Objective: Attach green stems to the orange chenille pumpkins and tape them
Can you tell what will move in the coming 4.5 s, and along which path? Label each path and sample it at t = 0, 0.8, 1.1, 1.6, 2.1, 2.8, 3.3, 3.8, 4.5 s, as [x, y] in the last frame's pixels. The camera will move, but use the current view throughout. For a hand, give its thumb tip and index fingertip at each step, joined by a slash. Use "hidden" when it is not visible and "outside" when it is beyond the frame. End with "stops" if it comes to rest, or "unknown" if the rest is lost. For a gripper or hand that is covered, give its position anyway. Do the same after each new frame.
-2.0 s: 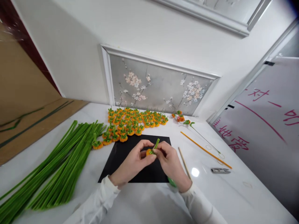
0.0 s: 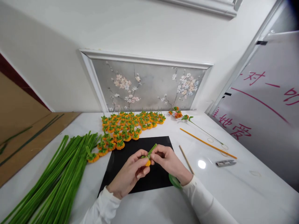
orange chenille pumpkin with green stem: [147, 162] [148, 158] [146, 160] [144, 159] [147, 166] [147, 159] [145, 163] [144, 162] [146, 170]
left hand: [150, 158]/[150, 160] [152, 157]/[147, 151] [145, 152]/[147, 152] [152, 159]/[152, 157] [148, 159]/[150, 160] [152, 157]/[150, 157] [144, 153]/[150, 161] [151, 159]/[151, 161] [150, 158]/[153, 166]
right hand: [150, 155]/[151, 158] [153, 152]/[154, 157] [153, 153]/[153, 157] [153, 154]/[152, 158] [150, 157]/[150, 161] [154, 152]/[153, 158] [153, 158]/[151, 162] [153, 155]/[152, 161] [151, 158]/[152, 165]

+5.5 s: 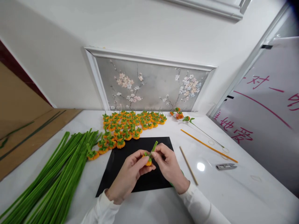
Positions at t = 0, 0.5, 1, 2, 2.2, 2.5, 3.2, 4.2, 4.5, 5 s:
orange chenille pumpkin with green stem: [148, 161] [145, 162] [143, 161] [147, 165] [148, 167] [146, 167] [141, 161] [147, 169] [148, 162] [145, 162]
left hand: [151, 156]/[152, 158] [146, 154]/[149, 159] [141, 154]/[147, 153] [153, 159]/[153, 162] [152, 160]/[154, 163] [150, 157]/[153, 162] [151, 158]/[151, 162] [149, 156]/[153, 161] [157, 166]/[153, 154] [146, 155]/[148, 158]
right hand: [154, 152]/[155, 158] [152, 154]/[152, 159] [153, 155]/[151, 160] [153, 155]/[149, 156] [153, 156]/[150, 157] [151, 157]/[150, 160] [153, 153]/[153, 159] [154, 156]/[152, 163] [157, 153]/[156, 160] [154, 154]/[151, 158]

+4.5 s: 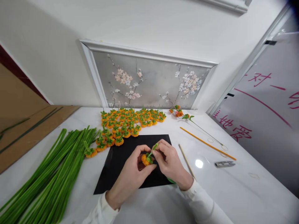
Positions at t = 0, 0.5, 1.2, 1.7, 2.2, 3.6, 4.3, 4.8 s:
orange chenille pumpkin with green stem: [146, 160] [143, 160] [144, 162] [141, 159] [143, 168] [143, 175] [140, 162] [144, 166]
left hand: [155, 164]/[151, 152] [144, 153]/[146, 156] [145, 159]/[150, 153] [151, 156]/[151, 160] [147, 161]/[149, 162] [150, 163]/[151, 163] [146, 158]/[148, 153] [144, 159]/[143, 150]
right hand: [155, 151]/[154, 158] [153, 152]/[149, 156] [152, 152]/[153, 159] [153, 152]/[152, 158] [152, 154]/[153, 160] [151, 158]/[147, 161] [151, 154]/[151, 160] [150, 155]/[148, 160]

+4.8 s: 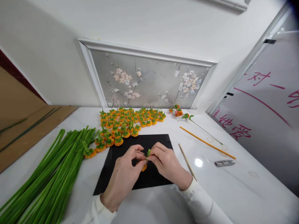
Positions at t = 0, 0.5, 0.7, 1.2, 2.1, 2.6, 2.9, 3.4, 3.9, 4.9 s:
orange chenille pumpkin with green stem: [144, 166] [145, 178] [146, 173] [147, 170] [148, 182] [144, 173] [144, 174] [146, 177] [141, 175] [142, 174]
left hand: [144, 159]/[143, 150] [151, 164]/[146, 157] [152, 163]/[149, 154] [148, 160]/[146, 151] [151, 166]/[151, 154] [152, 162]/[149, 151] [152, 164]/[150, 151] [154, 163]/[152, 156] [150, 160]/[148, 166] [151, 166]/[149, 166]
right hand: [150, 155]/[148, 160] [149, 160]/[151, 165] [150, 158]/[152, 163] [149, 157]/[153, 162] [149, 160]/[153, 167] [149, 156]/[150, 162] [148, 156]/[150, 163] [149, 157]/[152, 163] [152, 151]/[147, 155] [151, 158]/[149, 162]

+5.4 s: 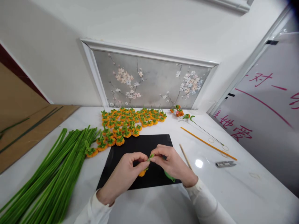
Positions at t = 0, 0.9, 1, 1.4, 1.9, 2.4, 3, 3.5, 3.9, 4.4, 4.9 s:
orange chenille pumpkin with green stem: [142, 172] [142, 177] [141, 175] [140, 176] [142, 176] [143, 172] [141, 175] [140, 179] [142, 178] [140, 180] [137, 177]
left hand: [150, 161]/[148, 168] [150, 159]/[150, 171] [149, 157]/[150, 164] [151, 162]/[147, 157] [152, 161]/[145, 159] [151, 160]/[149, 158] [150, 162]/[146, 160] [152, 164]/[148, 163] [151, 165]/[150, 159] stops

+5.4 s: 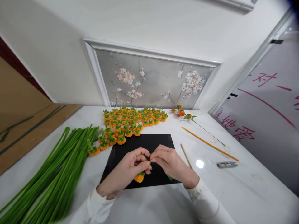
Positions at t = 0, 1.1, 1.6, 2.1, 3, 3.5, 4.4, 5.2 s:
orange chenille pumpkin with green stem: [139, 177] [139, 177] [139, 182] [137, 180] [147, 174] [138, 170] [132, 177] [135, 168]
small metal thread snips: [227, 165] [227, 165] [227, 165] [227, 165] [228, 170] [200, 163] [148, 174] [165, 157]
left hand: [152, 161]/[152, 160] [152, 161]/[151, 164] [153, 167]/[151, 171] [152, 160]/[149, 165] [154, 156]/[152, 157] [150, 157]/[147, 155] [149, 164]/[144, 165] [146, 155]/[144, 154]
right hand: [153, 157]/[151, 163] [156, 156]/[151, 162] [152, 161]/[152, 167] [152, 170]/[147, 153] [227, 162]/[228, 164] [201, 165]/[196, 161] [150, 166]/[143, 176] [167, 157]/[162, 155]

